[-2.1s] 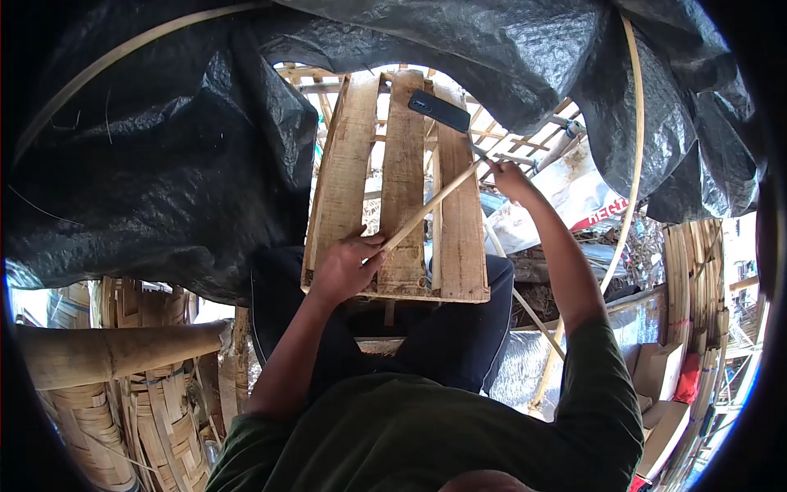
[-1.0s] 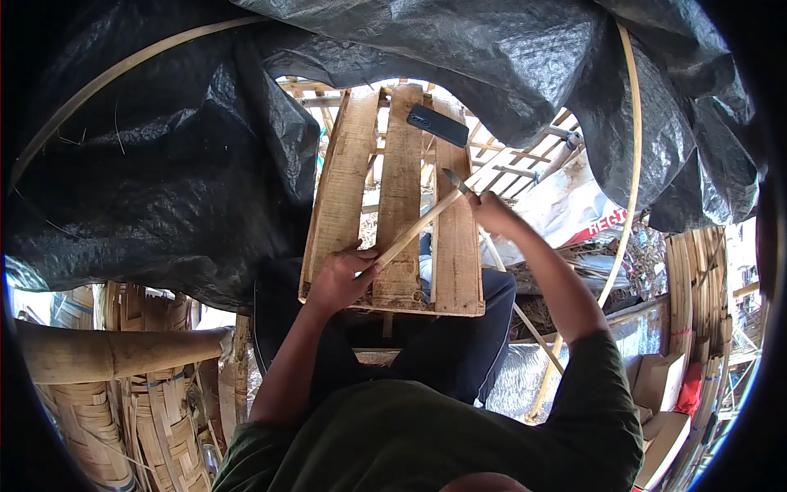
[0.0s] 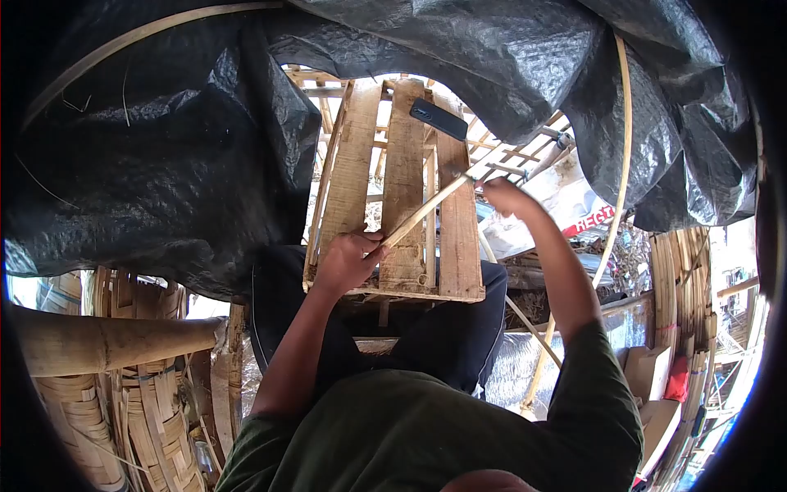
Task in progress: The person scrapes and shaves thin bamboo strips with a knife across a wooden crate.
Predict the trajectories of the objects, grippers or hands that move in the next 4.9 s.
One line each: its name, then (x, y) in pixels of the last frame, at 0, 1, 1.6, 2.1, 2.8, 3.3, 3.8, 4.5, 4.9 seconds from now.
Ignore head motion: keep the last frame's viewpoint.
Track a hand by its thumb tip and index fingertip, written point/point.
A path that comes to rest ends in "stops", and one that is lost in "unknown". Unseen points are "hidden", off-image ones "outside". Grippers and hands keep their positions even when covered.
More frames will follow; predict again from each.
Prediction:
pink-handled knife: (478, 183) (485, 163) (461, 185) (485, 175) (447, 191) (458, 188) (458, 188) (441, 207) (429, 222)
right hand: (485, 178)/(487, 195) (483, 164)/(491, 184) (466, 187)/(476, 205) (465, 185)/(472, 200) (454, 189)/(466, 213) (454, 188)/(462, 210) (452, 188)/(462, 211) (443, 208)/(451, 233) (429, 225)/(441, 247)

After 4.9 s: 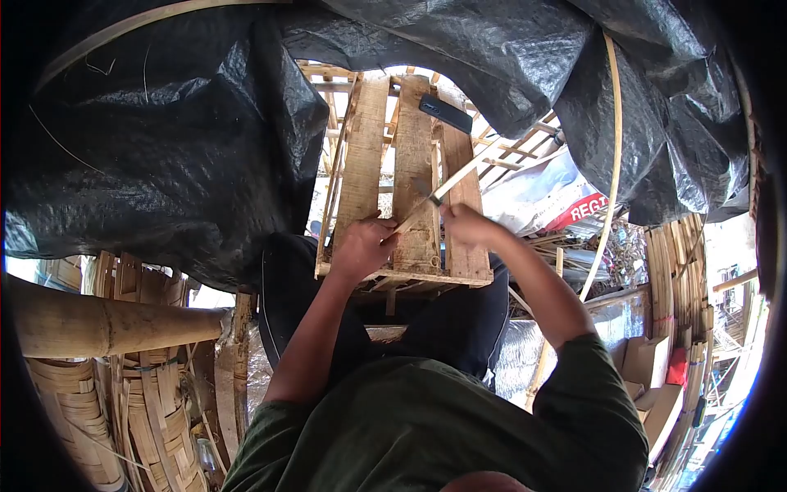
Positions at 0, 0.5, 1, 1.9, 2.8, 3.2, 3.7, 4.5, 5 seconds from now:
thin bamboo strip: (459, 176) (454, 176) (454, 176) (441, 187) (447, 180) (451, 181) (453, 185) (442, 197) (439, 201)
pink-handled knife: (439, 204) (432, 209) (426, 203) (481, 111) (449, 184) (449, 185) (427, 203) (407, 209) (414, 217)
right hand: (439, 207)/(451, 229) (438, 207)/(449, 227) (428, 206)/(438, 226) (461, 126)/(449, 136) (451, 189)/(458, 204) (452, 188)/(459, 207) (439, 202)/(446, 221) (414, 214)/(423, 233) (420, 227)/(426, 239)

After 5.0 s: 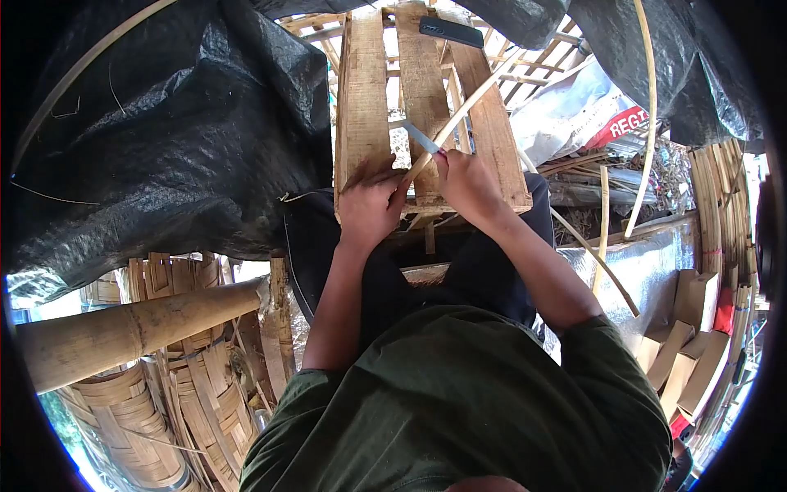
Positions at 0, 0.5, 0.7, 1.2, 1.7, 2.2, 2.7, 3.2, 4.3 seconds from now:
thin bamboo strip: (454, 122) (453, 122) (454, 122) (449, 121) (444, 113) (449, 112) (455, 109) (439, 109) (439, 118)
pink-handled knife: (430, 145) (432, 146) (417, 159) (460, 137) (445, 199) (493, 167) (524, 126) (498, 119) (500, 92)
left hand: (405, 181)/(405, 178) (403, 182)/(403, 179) (403, 184)/(402, 179) (402, 177)/(400, 174) (389, 168)/(388, 158) (390, 170)/(389, 163) (392, 170)/(391, 166) (368, 159)/(369, 184) (361, 205)/(362, 195)
right hand: (439, 154)/(449, 167) (442, 156)/(455, 172) (439, 153)/(453, 170) (475, 143)/(482, 162) (456, 208)/(472, 211) (499, 168)/(512, 175) (529, 131)/(539, 138) (518, 133)/(525, 131) (516, 108)/(516, 100)

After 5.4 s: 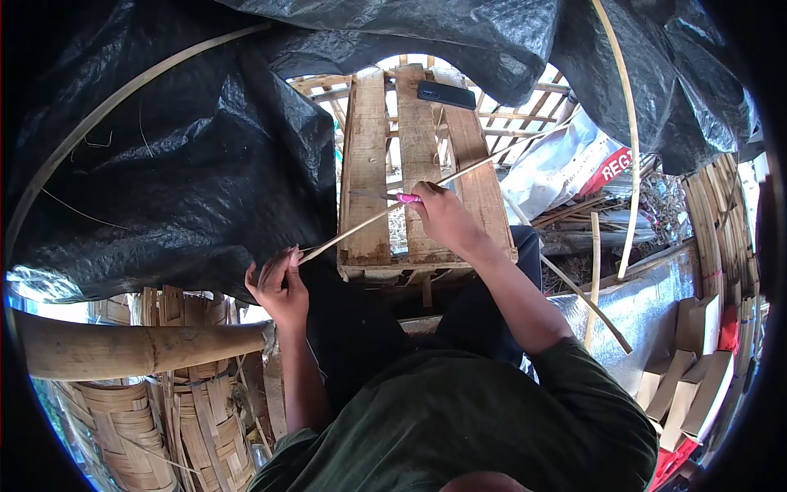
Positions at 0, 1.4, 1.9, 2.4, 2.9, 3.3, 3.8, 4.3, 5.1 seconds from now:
thin bamboo strip: (414, 199) (393, 231) (414, 219) (416, 216) (410, 218) (406, 219) (433, 209) (442, 201) (419, 182)
pink-handled knife: (393, 197) (377, 211) (425, 183) (468, 176) (397, 169) (432, 160) (512, 192) (497, 193) (494, 193)
left hand: (289, 257)/(292, 250) (361, 236)/(362, 229) (384, 232)/(383, 229) (380, 228)/(381, 228) (381, 228)/(380, 227) (380, 226)/(378, 227) (386, 226)/(382, 222) (393, 209)/(387, 203) (355, 210)/(347, 210)
right hand: (414, 205)/(418, 195) (397, 223)/(401, 219) (442, 195)/(444, 187) (465, 181)/(471, 181) (406, 174)/(415, 180) (438, 165)/(447, 168) (521, 201)/(525, 202) (510, 206)/(514, 201) (505, 203)/(510, 200)

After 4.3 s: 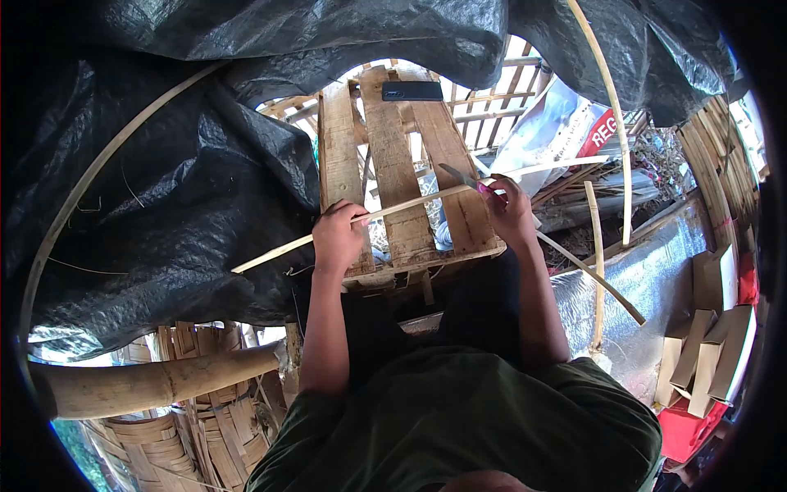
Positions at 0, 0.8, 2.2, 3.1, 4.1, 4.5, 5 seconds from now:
thin bamboo strip: (416, 202) (390, 187) (406, 184) (401, 187) (394, 189) stops
pink-handled knife: (472, 183) (468, 184) (487, 137) (472, 145) (430, 164) (472, 146) (466, 143)
left hand: (369, 218)/(362, 214) (331, 227)/(324, 227) (384, 203)/(378, 198) (383, 202)/(377, 199) (379, 198)/(375, 199) (381, 199)/(376, 203) (382, 206)/(378, 203)
right hand: (487, 194)/(491, 188) (481, 192)/(487, 188) (494, 138)/(498, 140) (473, 146)/(484, 151) (444, 170)/(452, 178) (476, 147)/(486, 163) (477, 146)/(480, 153)

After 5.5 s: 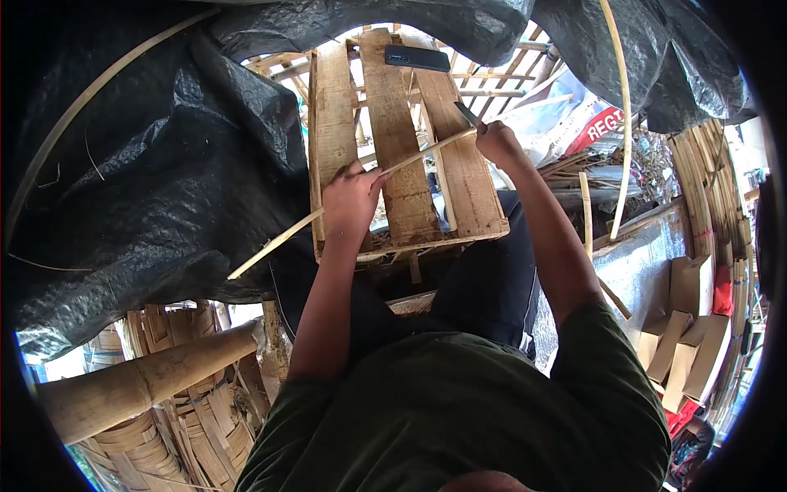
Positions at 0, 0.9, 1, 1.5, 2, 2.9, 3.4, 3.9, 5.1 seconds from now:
pink-handled knife: (473, 121) (465, 122) (469, 120) (468, 120) (454, 125) (447, 133) (448, 135) (431, 147) (416, 150)
right hand: (477, 119)/(486, 139) (464, 118)/(477, 139) (470, 120)/(475, 136) (469, 120)/(474, 136) (455, 122)/(465, 137) (448, 134)/(454, 157) (452, 137)/(459, 151) (440, 152)/(451, 170) (427, 157)/(437, 165)

